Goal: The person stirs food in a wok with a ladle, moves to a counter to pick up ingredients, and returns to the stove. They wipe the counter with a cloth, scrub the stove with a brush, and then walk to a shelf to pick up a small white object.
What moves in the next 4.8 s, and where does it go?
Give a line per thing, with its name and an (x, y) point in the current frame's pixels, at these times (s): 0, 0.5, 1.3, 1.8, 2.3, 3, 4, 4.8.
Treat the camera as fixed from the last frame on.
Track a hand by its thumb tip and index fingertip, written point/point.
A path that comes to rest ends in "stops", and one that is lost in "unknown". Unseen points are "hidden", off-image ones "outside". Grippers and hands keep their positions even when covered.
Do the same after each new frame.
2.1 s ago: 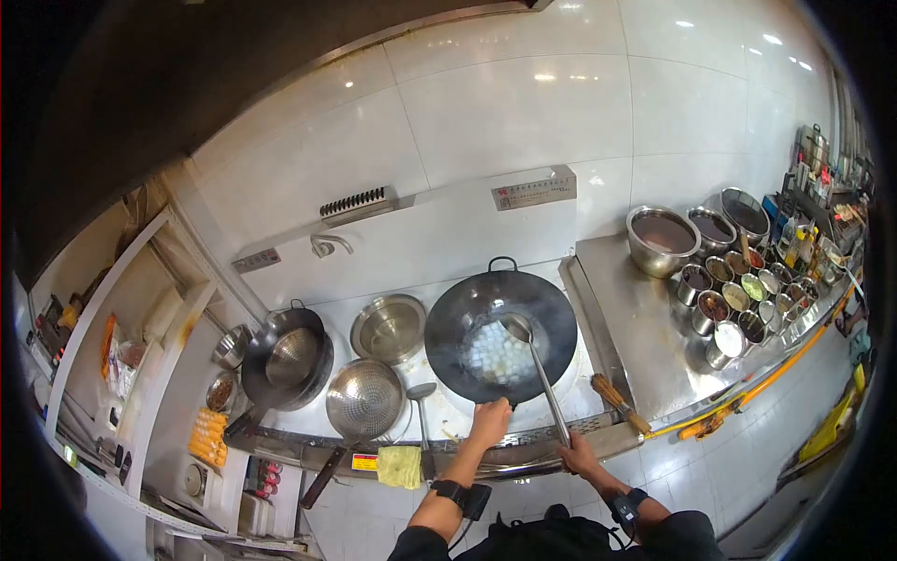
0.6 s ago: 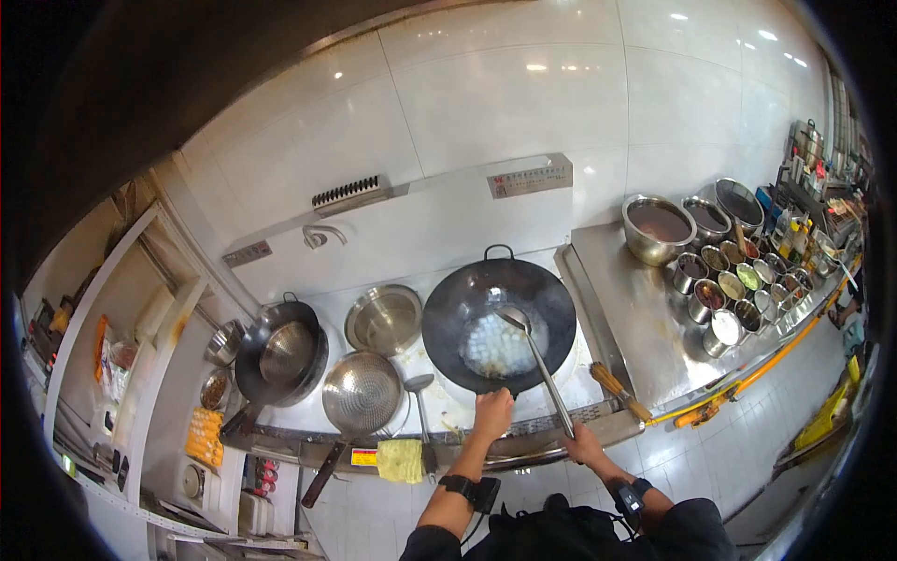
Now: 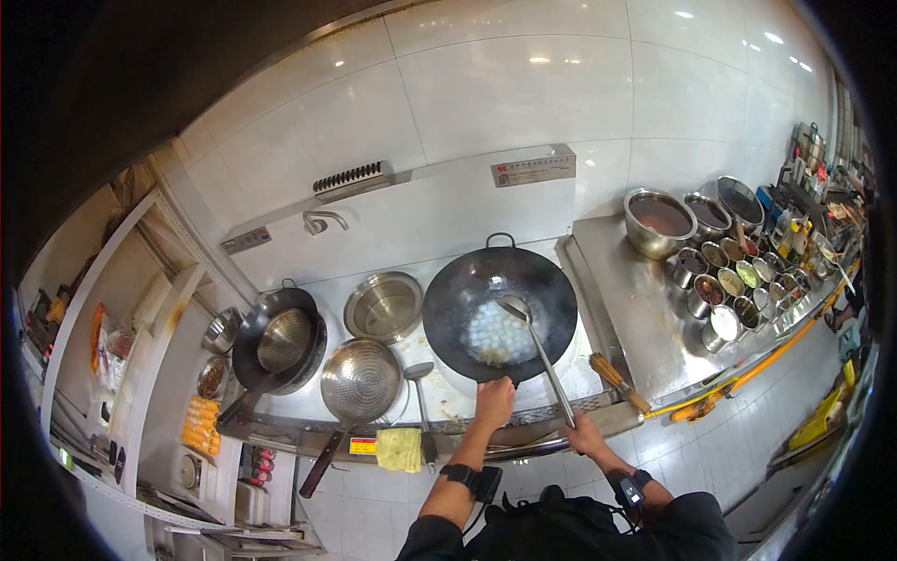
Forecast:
long steel ladle: (540, 351) (540, 351) (544, 358) (547, 365) (572, 384) (542, 345) (547, 352) (548, 355)
right hand: (565, 429)/(570, 424) (563, 429)/(568, 426) (561, 429)/(570, 424) (570, 435)/(574, 431) (633, 422)/(635, 414) (565, 409)/(576, 403) (570, 422)/(581, 417) (570, 423)/(582, 419)

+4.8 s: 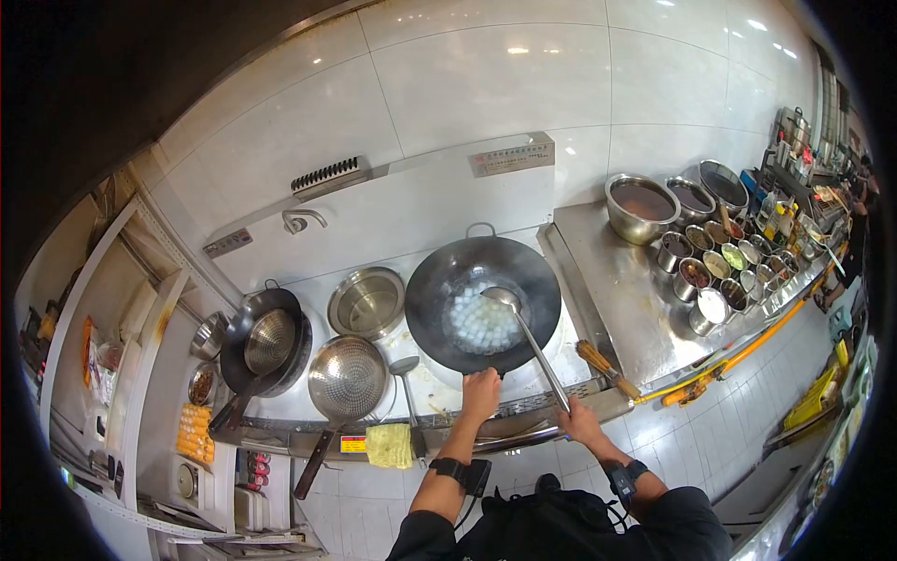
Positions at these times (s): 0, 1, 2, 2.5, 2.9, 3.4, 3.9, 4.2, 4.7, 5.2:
long steel ladle: (533, 344) (533, 345) (534, 347) (533, 346) (533, 346) (533, 346) (535, 349) (538, 359) (556, 365) (523, 338)
right hand: (559, 412)/(571, 407) (562, 414)/(571, 408) (563, 415)/(572, 410) (562, 415)/(572, 410) (562, 416)/(572, 410) (562, 416)/(570, 410) (562, 417)/(572, 413) (577, 422)/(579, 420) (615, 396)/(616, 387) (551, 388)/(563, 383)

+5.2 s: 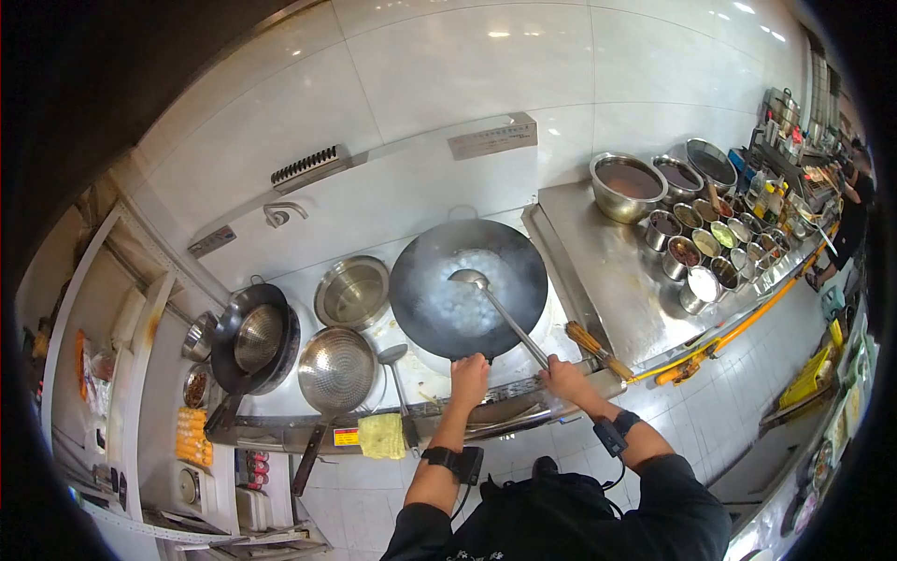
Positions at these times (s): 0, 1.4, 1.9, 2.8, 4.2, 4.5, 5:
long steel ladle: (510, 321) (516, 324) (516, 325) (523, 338) (506, 332) stops
right hand: (541, 372)/(554, 365) (547, 386)/(558, 383) (547, 388)/(559, 385) (566, 398)/(568, 397) (540, 389)/(551, 383) (541, 391)/(552, 385) (546, 397)/(554, 389)

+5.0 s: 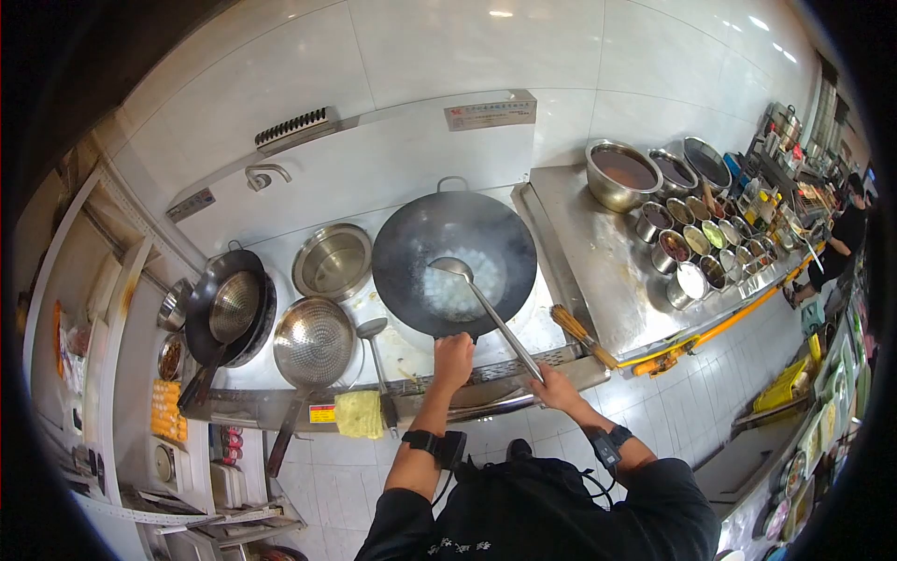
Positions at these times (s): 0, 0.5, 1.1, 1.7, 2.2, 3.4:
long steel ladle: (492, 314) (496, 323) (532, 323) (501, 303) (507, 313) (506, 314)
right hand: (530, 381)/(539, 374) (538, 389)/(541, 380) (586, 360)/(594, 348) (531, 371)/(541, 364) (538, 387)/(546, 378) (534, 388)/(543, 380)

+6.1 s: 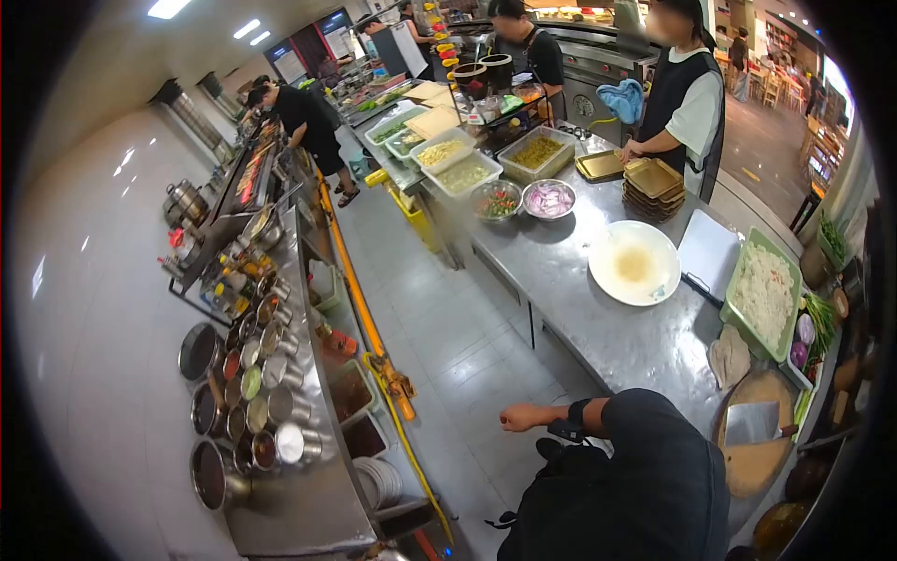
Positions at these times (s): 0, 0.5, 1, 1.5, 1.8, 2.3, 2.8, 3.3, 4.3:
white paper tissue: hidden hidden hidden hidden hidden (502, 69) (550, 171) (476, 408) (315, 546)
left hand: (387, 560)/outside (426, 424)/(420, 421) (393, 331)/(390, 331) (445, 161)/(447, 152) (504, 120)/(510, 110) (510, 129)/(517, 118) (525, 168)/(539, 159) (477, 405)/(476, 417) (382, 537)/(370, 549)
right hand: (503, 428)/(505, 424) (476, 252)/(478, 250) (497, 123)/(498, 122) (508, 102)/(512, 104) (505, 105)/(510, 104) (512, 68)/(514, 71) (554, 189)/(554, 194) (465, 415)/(474, 416) (312, 540)/(309, 546)

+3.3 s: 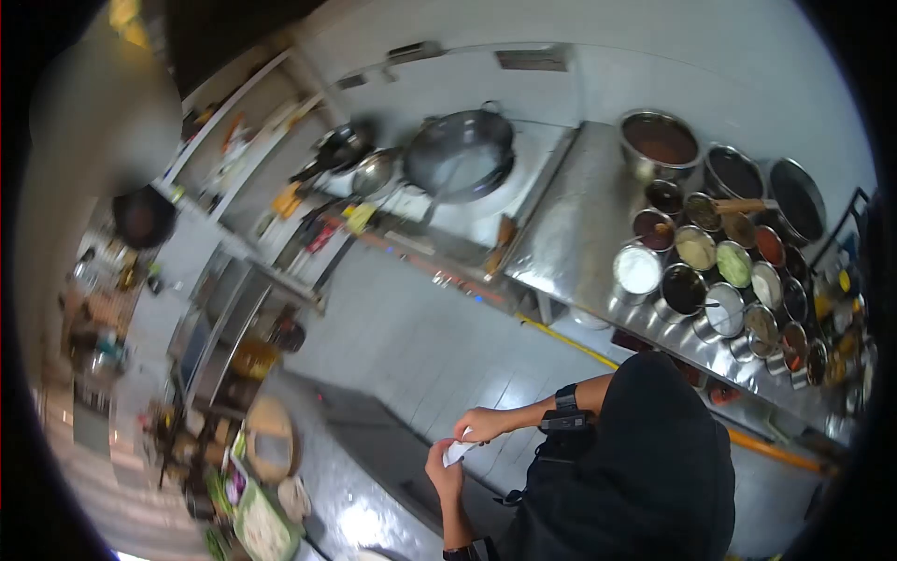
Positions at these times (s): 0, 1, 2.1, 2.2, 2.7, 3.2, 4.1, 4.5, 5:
bamboo wok brush: (500, 243) (500, 243) (478, 242) (479, 241) (476, 239) (474, 244) (480, 239) (489, 243) (491, 237)
white paper tissue: (457, 450) (530, 213) (507, 254) (504, 258) (518, 234) (499, 266) (484, 265) (475, 231) (455, 251)
left hand: (455, 453)/(450, 443) (482, 281)/(482, 263) (464, 269)/(466, 251) (463, 268)/(466, 251) (454, 265)/(458, 248) (454, 266)/(457, 250) (463, 267)/(465, 249) (481, 276)/(486, 259) (487, 275)/(489, 259)
right hand: (465, 440)/(460, 442) (537, 214)/(534, 207) (515, 256)/(512, 254) (514, 255)/(511, 255) (525, 235)/(520, 235) (505, 267)/(501, 264) (488, 270)/(487, 268) (477, 233)/(474, 233) (468, 252)/(463, 255)

